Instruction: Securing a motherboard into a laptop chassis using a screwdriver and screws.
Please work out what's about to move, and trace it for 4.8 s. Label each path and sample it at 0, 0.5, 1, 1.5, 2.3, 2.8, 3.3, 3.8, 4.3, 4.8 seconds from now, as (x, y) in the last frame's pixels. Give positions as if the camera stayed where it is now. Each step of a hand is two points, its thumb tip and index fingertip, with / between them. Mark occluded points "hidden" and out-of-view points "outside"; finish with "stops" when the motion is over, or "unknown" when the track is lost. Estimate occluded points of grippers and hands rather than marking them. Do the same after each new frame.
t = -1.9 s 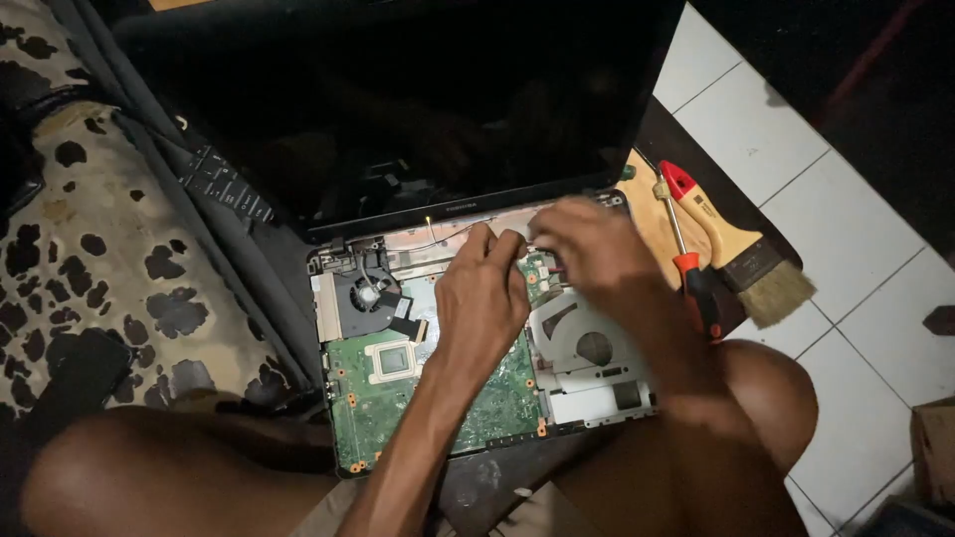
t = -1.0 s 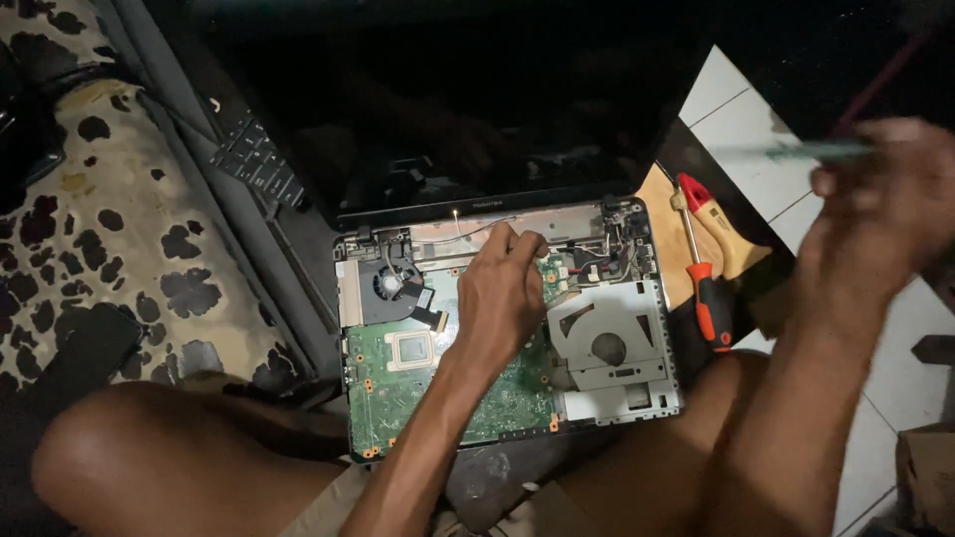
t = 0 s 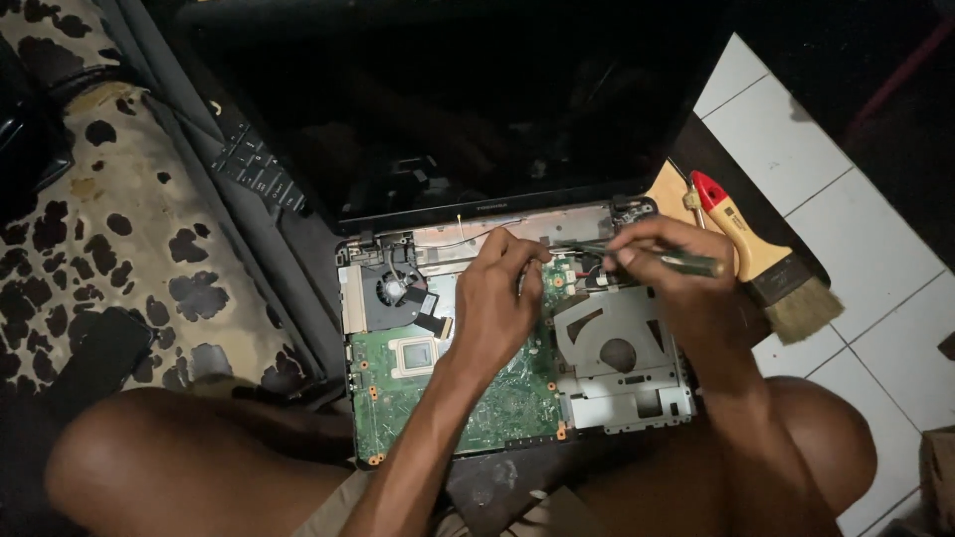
green screwdriver with gold cap: (657, 260) (657, 267) (646, 270) stops
right hand: (611, 254)/(606, 241) (603, 271)/(602, 258) (600, 270)/(589, 262) (596, 269)/(586, 262) (600, 269)/(590, 264) (600, 271)/(590, 266) (595, 274)/(584, 264) (604, 281)/(592, 273) stops

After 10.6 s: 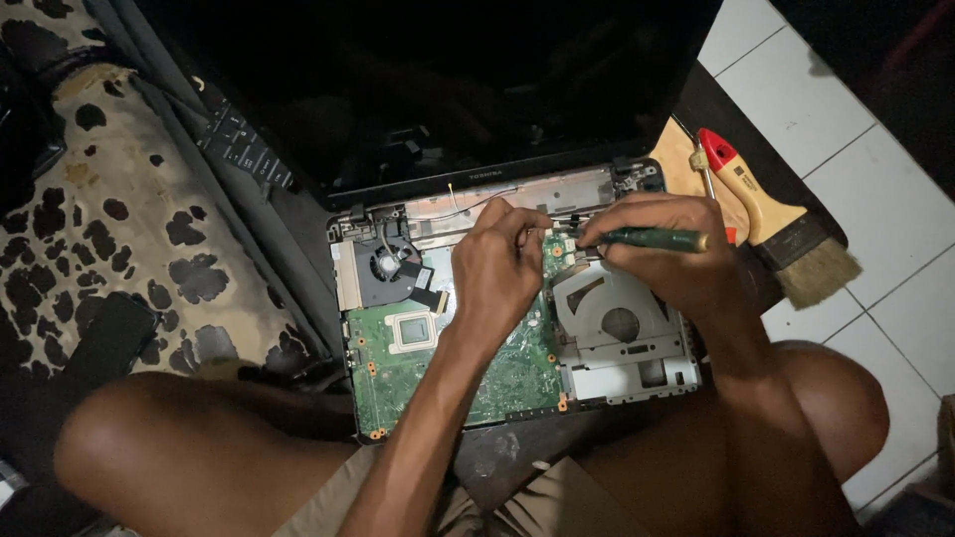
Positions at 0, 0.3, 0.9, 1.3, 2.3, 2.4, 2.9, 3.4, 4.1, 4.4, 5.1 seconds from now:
green screwdriver with gold cap: (640, 237) (641, 239) (641, 235) (648, 233) (701, 199) (666, 204) (647, 195) (647, 192) (643, 211) (702, 172) (720, 152)
thin laptop wire: (555, 219) (554, 220) (551, 218) (555, 218) (551, 222) (552, 221) (552, 220) (552, 221) (551, 220) (553, 218) (616, 219)
left hand: (534, 237)/(548, 229) (533, 234)/(546, 229) (534, 234)/(545, 228) (535, 233)/(550, 229) (540, 241)/(543, 233) (540, 242)/(542, 232) (538, 241)/(540, 232) (538, 239)/(541, 234) (536, 238)/(541, 231) (534, 236)/(539, 232) (601, 232)/(600, 228)
right hand: (598, 251)/(588, 248) (596, 249)/(586, 250) (599, 248)/(590, 245) (606, 244)/(592, 243) (636, 211)/(630, 208) (604, 217)/(600, 211) (593, 201)/(587, 212) (596, 189)/(593, 217) (587, 213)/(591, 227) (654, 166)/(627, 186) (663, 172)/(662, 206)

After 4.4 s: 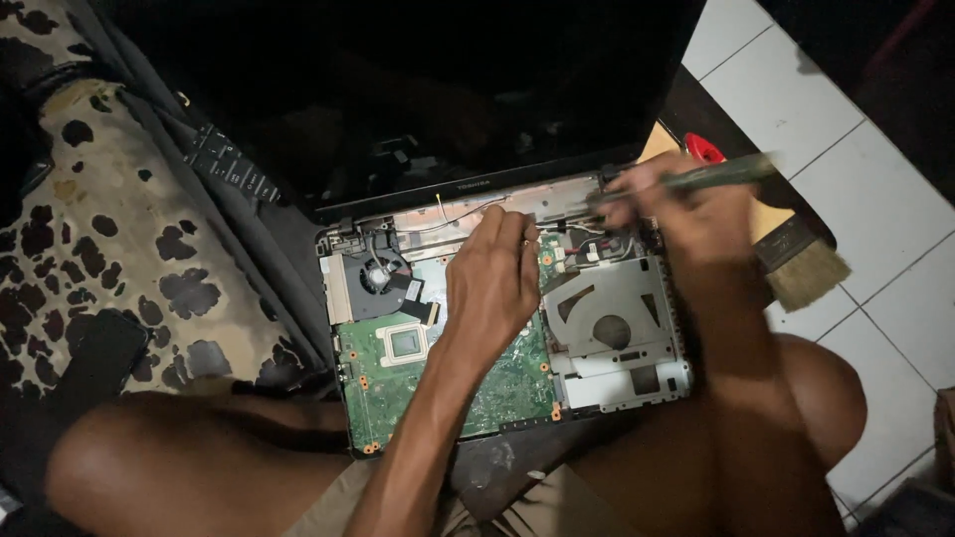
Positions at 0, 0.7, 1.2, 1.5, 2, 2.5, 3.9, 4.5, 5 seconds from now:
green screwdriver with gold cap: (689, 179) (709, 158) (709, 158) (721, 154) (713, 160) (713, 164) (670, 221) (684, 227) (683, 224)
thin laptop wire: (545, 225) (607, 226) (604, 226) (606, 225) (605, 226) (582, 224) (547, 229) (567, 228) (573, 227)
left hand: (526, 244)/(531, 240) (592, 239)/(592, 235) (587, 229)/(585, 230) (590, 239)/(592, 233) (587, 244)/(593, 238) (574, 241)/(588, 220) (487, 236)/(500, 227) (546, 254)/(553, 244) (555, 246)/(561, 246)
right hand: (642, 173)/(615, 194) (652, 179)/(653, 212) (659, 180)/(651, 210) (666, 168)/(659, 193) (657, 171)/(652, 194) (657, 176)/(653, 201) (626, 252)/(615, 240) (633, 252)/(622, 236) (644, 254)/(627, 241)

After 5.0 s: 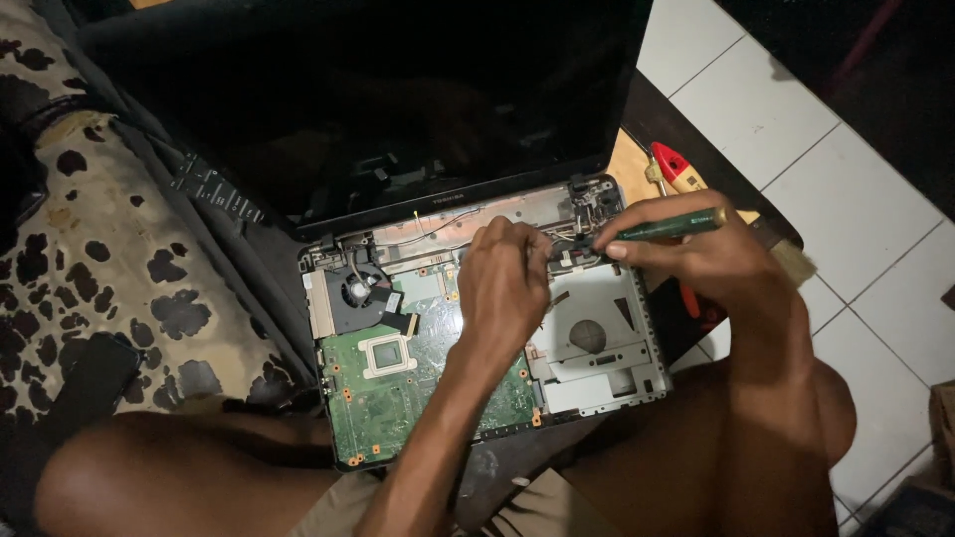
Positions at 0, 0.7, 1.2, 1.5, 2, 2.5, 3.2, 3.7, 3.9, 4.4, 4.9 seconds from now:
green screwdriver with gold cap: (655, 228) (654, 233) (645, 238) (639, 239) (637, 247) (643, 228) (619, 232) (628, 225) (628, 222) (618, 221) (619, 220)
thin laptop wire: (552, 234) (558, 237) (548, 232) (557, 235) (570, 232) (574, 232) (566, 243) (577, 225) (579, 220) (578, 225) (561, 228)
left hand: (535, 253)/(541, 254) (543, 246)/(544, 252) (519, 246)/(532, 240) (541, 255)/(544, 258) (563, 237)/(561, 240) (575, 225)/(580, 224) (560, 244)/(561, 249) (580, 212)/(583, 197) (578, 205)/(584, 189) (584, 210)/(587, 198) (548, 218)/(551, 199)
right hand: (619, 258)/(603, 246) (600, 265)/(593, 249) (597, 263)/(584, 249) (598, 269)/(589, 258) (594, 271)/(583, 259) (589, 257)/(582, 250) (588, 265)/(583, 266) (597, 248)/(594, 264) (596, 248)/(595, 264) (583, 252)/(585, 261) (586, 244)/(586, 254)

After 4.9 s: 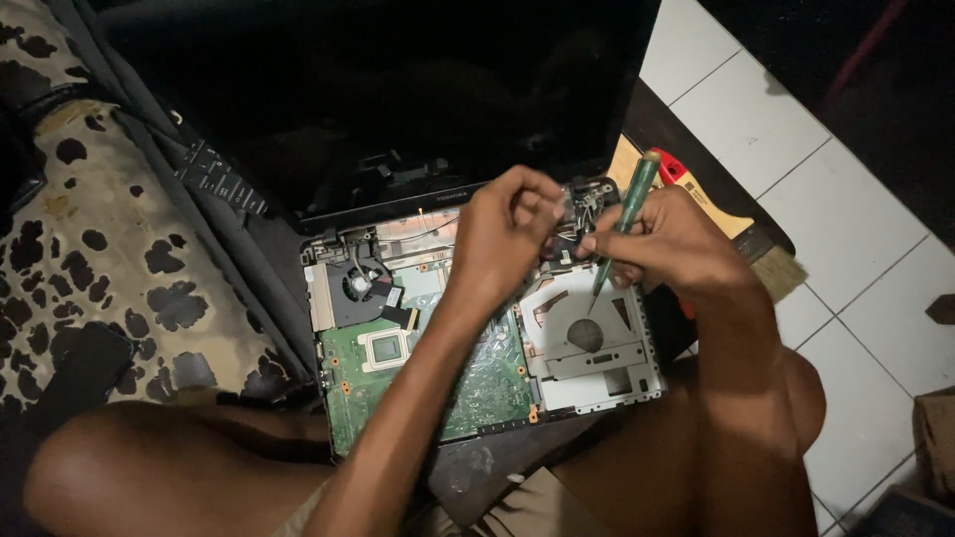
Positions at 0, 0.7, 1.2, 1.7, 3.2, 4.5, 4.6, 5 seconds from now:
green screwdriver with gold cap: (627, 218) (592, 205) (590, 203) (648, 208) (629, 225) (640, 207) (665, 194) (634, 180)
thin laptop wire: (569, 225) (528, 225) (534, 228) (547, 232) (508, 237) stops
left hand: (556, 215)/(560, 196) (514, 228)/(507, 201) (535, 242)/(530, 211) (521, 246)/(533, 243) (448, 217)/(465, 204) (489, 263)/(498, 254) (487, 275)/(493, 271) (500, 318)/(507, 338)
right hand: (594, 241)/(594, 251) (547, 223)/(548, 223) (547, 225)/(544, 230) (597, 220)/(595, 228) (585, 250)/(578, 254) (591, 233)/(583, 236) (600, 208)/(596, 209) (614, 208)/(624, 228)

